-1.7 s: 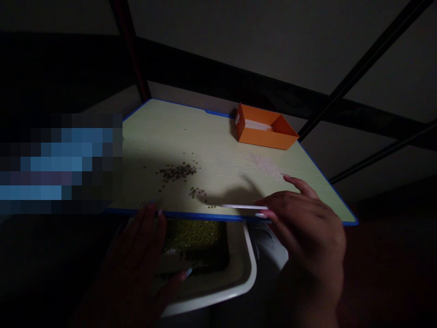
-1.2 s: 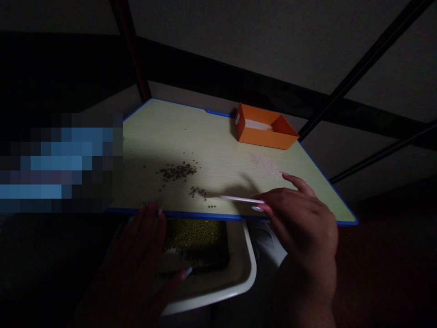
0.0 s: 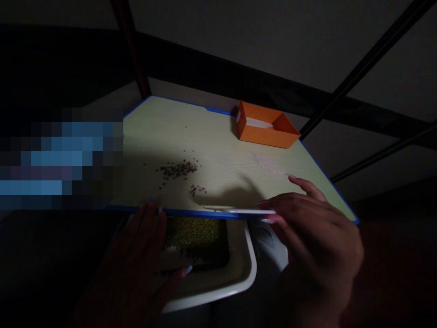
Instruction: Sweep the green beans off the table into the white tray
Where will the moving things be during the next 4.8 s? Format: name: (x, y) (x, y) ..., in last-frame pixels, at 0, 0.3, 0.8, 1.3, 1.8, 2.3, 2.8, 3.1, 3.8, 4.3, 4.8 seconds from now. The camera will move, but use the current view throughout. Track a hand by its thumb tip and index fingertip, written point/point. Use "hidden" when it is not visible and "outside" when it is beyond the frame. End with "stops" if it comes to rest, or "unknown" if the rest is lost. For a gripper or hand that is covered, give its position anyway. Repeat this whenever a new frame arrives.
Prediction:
white plastic scraper card: (249, 211) (243, 213) (229, 219) (226, 210) (228, 204) (230, 211) (229, 219) (232, 220) (214, 215) (230, 195) (223, 209)
right hand: (267, 213)/(264, 222) (265, 213)/(261, 224) (247, 227)/(244, 230) (250, 230)/(238, 229) (253, 223)/(243, 223) (250, 224)/(246, 223) (249, 227)/(248, 233) (252, 230)/(253, 235) (242, 230)/(229, 233) (252, 212)/(244, 214) (250, 226)/(236, 222)

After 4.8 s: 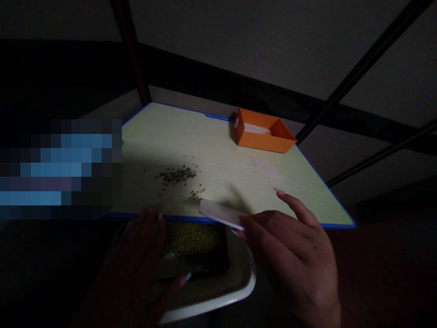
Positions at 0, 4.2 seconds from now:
white plastic scraper card: (223, 215) (197, 183)
scattered green beans: (179, 176) (163, 180)
right hand: (250, 231)/(237, 228) (222, 185)/(216, 191)

